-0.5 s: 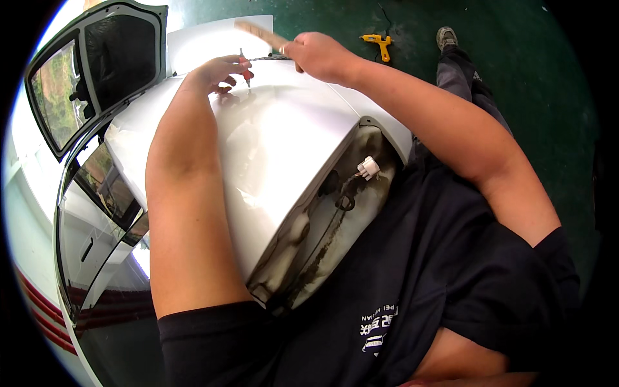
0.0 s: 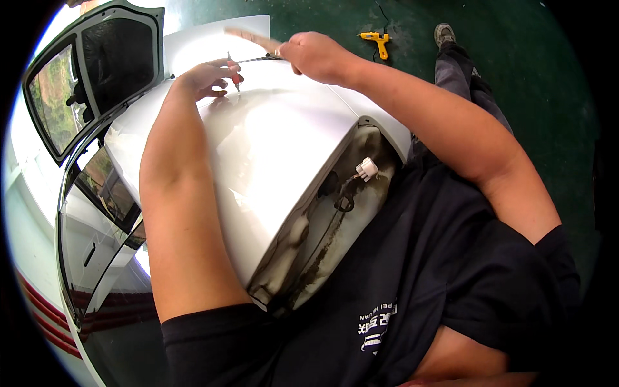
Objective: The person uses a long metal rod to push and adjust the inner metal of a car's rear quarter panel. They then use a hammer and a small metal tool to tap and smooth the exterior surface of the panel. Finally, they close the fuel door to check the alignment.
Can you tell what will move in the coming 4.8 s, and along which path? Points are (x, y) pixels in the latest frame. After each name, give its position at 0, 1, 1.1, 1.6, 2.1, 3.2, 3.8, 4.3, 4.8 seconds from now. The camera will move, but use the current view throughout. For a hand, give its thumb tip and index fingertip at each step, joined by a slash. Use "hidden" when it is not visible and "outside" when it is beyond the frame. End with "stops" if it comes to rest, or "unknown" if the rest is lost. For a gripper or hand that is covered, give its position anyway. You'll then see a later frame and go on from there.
wooden tapping paddle: (261, 42) (272, 16) (268, 18) (270, 37) (269, 53) outside (177, 314) (226, 373) hidden
small metal tap-down punch with red grip: (234, 74) (240, 72) (241, 73) (245, 73) (242, 73) outside (362, 7) hidden hidden
left hand: (239, 66)/(238, 69) (246, 65)/(245, 68) (247, 66)/(247, 69) (250, 67)/(249, 69) (248, 65)/(247, 70) outside (197, 300)/(207, 295) (207, 377)/(218, 371) outside
right hand: (281, 50)/(290, 61) (278, 32)/(285, 41) (277, 40)/(287, 50) (287, 49)/(297, 62) (285, 49)/(295, 63) (405, 1)/(406, 8) (361, 10)/(367, 12) (290, 46)/(292, 46) (279, 50)/(282, 49)

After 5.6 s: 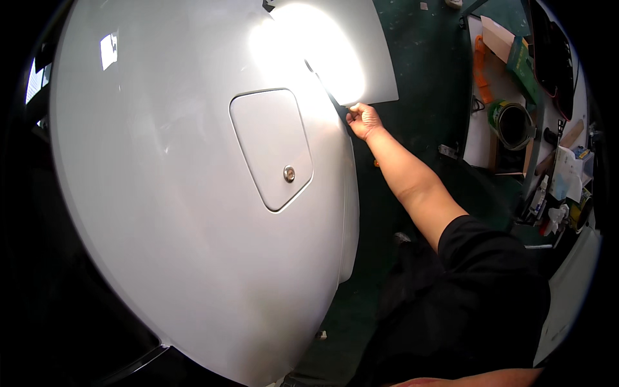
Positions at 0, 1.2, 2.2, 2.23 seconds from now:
left hand: outside outside (285, 294)/(281, 290) (289, 288)/(285, 284)
right hand: (352, 106)/(354, 103) (404, 196)/(406, 199) (426, 270)/(425, 275) (432, 269)/(431, 273)

